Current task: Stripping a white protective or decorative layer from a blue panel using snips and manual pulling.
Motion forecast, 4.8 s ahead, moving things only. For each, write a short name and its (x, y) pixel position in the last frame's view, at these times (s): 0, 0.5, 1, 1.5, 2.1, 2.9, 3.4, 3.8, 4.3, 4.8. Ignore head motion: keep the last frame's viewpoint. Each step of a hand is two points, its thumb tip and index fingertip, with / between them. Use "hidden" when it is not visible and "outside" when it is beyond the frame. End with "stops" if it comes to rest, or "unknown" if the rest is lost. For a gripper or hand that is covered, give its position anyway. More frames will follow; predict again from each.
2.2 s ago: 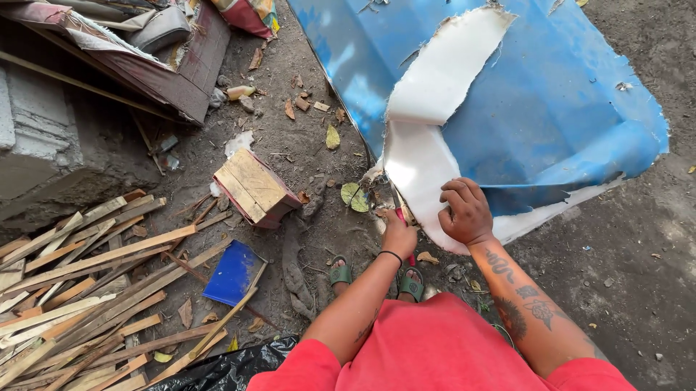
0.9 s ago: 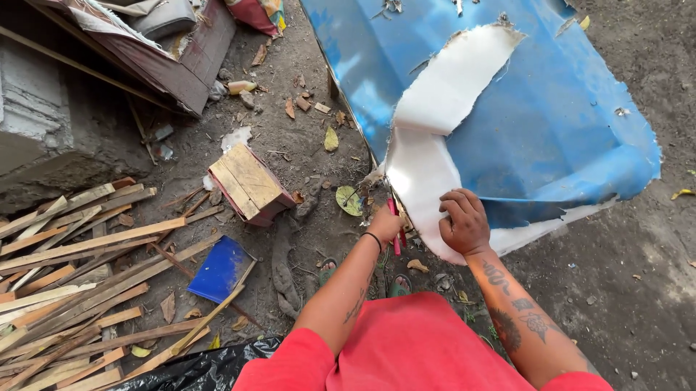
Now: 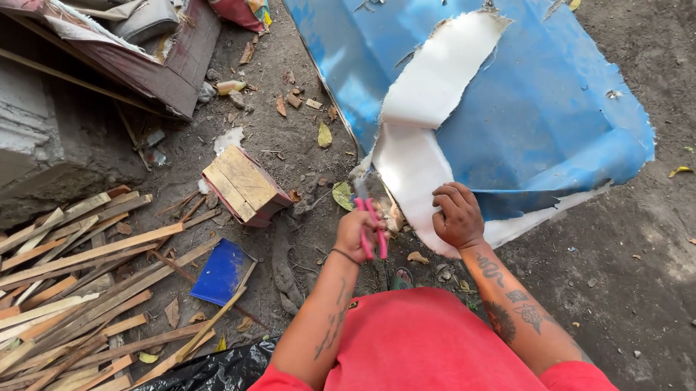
pink-handled snips: (365, 211) (392, 215) (387, 206) (390, 212) (386, 213) (358, 220) (384, 200) (383, 199) (381, 197) (358, 195)
left hand: (378, 225)/(376, 206) (403, 230)/(399, 220) (398, 222)/(397, 200) (399, 228)/(402, 210) (395, 230)/(387, 213) (375, 233)/(369, 217) (395, 217)/(391, 204) (391, 209)/(388, 201) (385, 207)/(383, 202) (355, 207)/(358, 198)

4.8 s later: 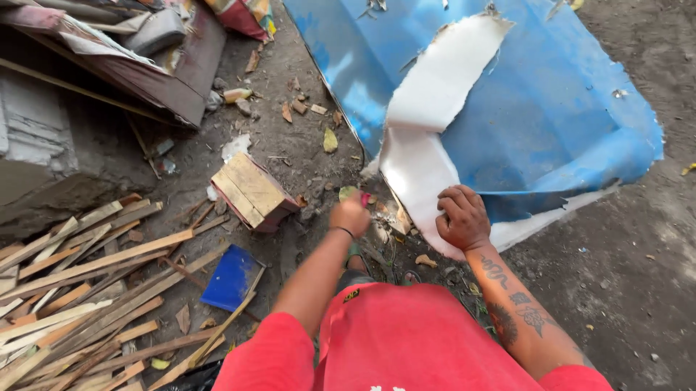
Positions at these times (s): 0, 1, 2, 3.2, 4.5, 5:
pink-handled snips: (364, 199) (365, 210) (393, 199) (311, 208) (382, 190) (370, 191)
left hand: (362, 211)/(364, 202) (370, 227)/(373, 216) (404, 211)/(397, 200) (310, 197)/(317, 199) (396, 204)/(384, 186) (378, 201)/(378, 191)
right hand: (447, 213)/(440, 212) (446, 213)/(440, 211) (447, 145)/(440, 136) (430, 121)/(435, 106) (399, 125)/(393, 108) (403, 118)/(405, 108)

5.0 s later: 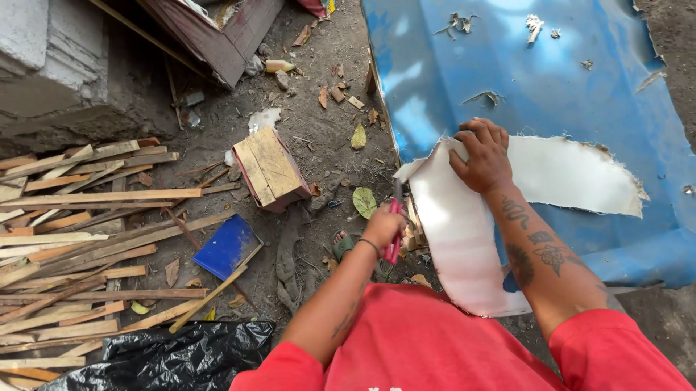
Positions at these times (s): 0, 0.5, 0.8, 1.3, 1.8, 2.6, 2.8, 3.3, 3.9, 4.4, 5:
pink-handled snips: (395, 215) (410, 240) (406, 223) (388, 209) (323, 216) (387, 256) (402, 279) (378, 241) (405, 216) (407, 221) (391, 213)
torn white sheet strip: (465, 179) (465, 179) (467, 182) (464, 180) (462, 183) (452, 178) (452, 177) (447, 172) (459, 175) stops
left hand: (400, 227)/(403, 217) (409, 255)/(417, 245) (409, 237)/(415, 225) (394, 222)/(397, 213) (332, 231)/(330, 208) (377, 277)/(403, 244) (389, 291)/(409, 262) (380, 258)/(386, 247) (410, 235)/(404, 209) (414, 232)/(415, 222) (393, 222)/(391, 218)
right hand: (451, 150)/(456, 141) (450, 148)/(456, 141) (449, 149)/(455, 141) (451, 149)/(457, 142) (438, 169)/(440, 145) (401, 158)/(407, 158) (407, 142)/(412, 147) (437, 70)/(444, 80) (463, 108)/(471, 112) (468, 123)/(478, 127) (467, 123)/(475, 128)

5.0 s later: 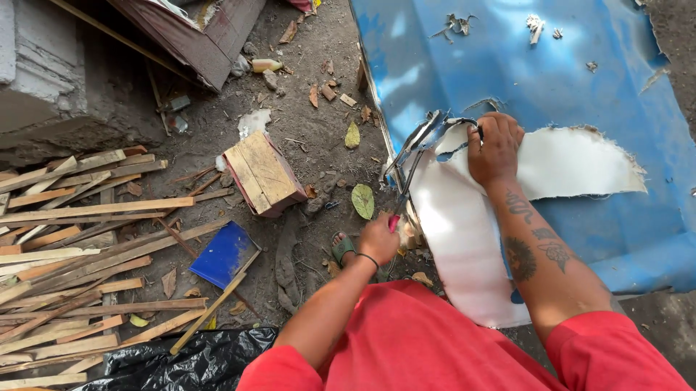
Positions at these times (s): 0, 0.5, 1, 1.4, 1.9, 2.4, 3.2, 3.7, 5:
pink-handled snips: (394, 222) (384, 215) (296, 258) (410, 246) (409, 230) (409, 232) (404, 232) (399, 233) (358, 224)
left hand: (397, 231)/(394, 227) (381, 232)/(384, 217) (312, 268)/(308, 254) (418, 265)/(411, 243) (416, 246)/(406, 225) (417, 243)/(419, 232) (413, 245)/(413, 234) (407, 250)/(406, 234) (372, 234)/(369, 219)
right hand: (470, 127)/(479, 133) (471, 127)/(479, 133) (469, 123)/(477, 129) (473, 148)/(485, 134) (462, 193)/(475, 171) stops

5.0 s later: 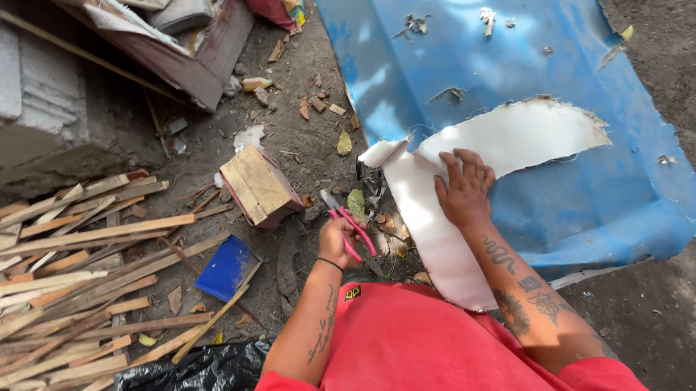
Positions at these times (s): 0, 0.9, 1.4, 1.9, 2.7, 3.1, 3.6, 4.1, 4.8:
pink-handled snips: (341, 219) (387, 204) (386, 202) (381, 209) (384, 198) (380, 193) (381, 191) (306, 216) (359, 214)
left hand: (355, 227)/(352, 213) (393, 215)/(381, 202) (391, 215)/(382, 205) (385, 219)/(389, 206) (395, 213)/(383, 202) (385, 205)/(379, 193) (386, 205)/(389, 192) (317, 224)/(311, 216) (359, 237)/(367, 226)
right hand: (438, 178)/(443, 156) (440, 178)/(445, 156) (440, 178)/(445, 156) (440, 178)/(445, 156) (442, 177)/(446, 156) (442, 176)/(446, 155) (443, 175)/(445, 155) (443, 175)/(446, 154) (381, 133)/(391, 129)

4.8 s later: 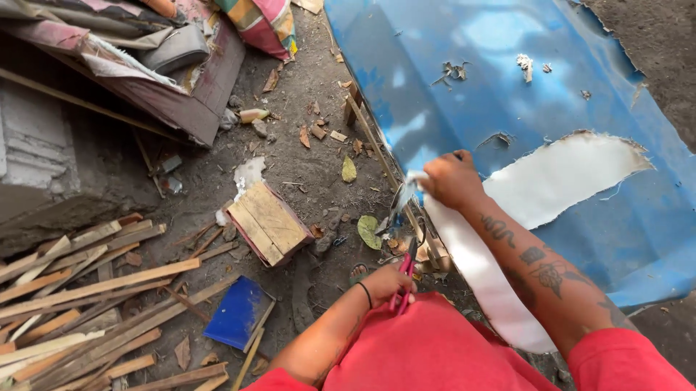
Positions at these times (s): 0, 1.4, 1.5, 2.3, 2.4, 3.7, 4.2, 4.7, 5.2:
pink-handled snips: (408, 265) (426, 235) (427, 234) (349, 253) (328, 255) (404, 237) (295, 209) (429, 249) (421, 236)
torn white sheet strip: (470, 215) (469, 200) stops
left hand: (413, 291)/(417, 277) (439, 252)/(419, 238) (438, 251)/(422, 239) (368, 268)/(359, 247) (350, 270)/(340, 251) (414, 254)/(415, 236) (315, 224)/(306, 206) (426, 276)/(443, 248) (416, 260)/(437, 237)
right hand: (423, 181)/(431, 177) (487, 140)/(495, 157) (488, 140)/(494, 157) (487, 142)/(495, 158) (490, 140)/(493, 156) (493, 140)/(497, 156) stops

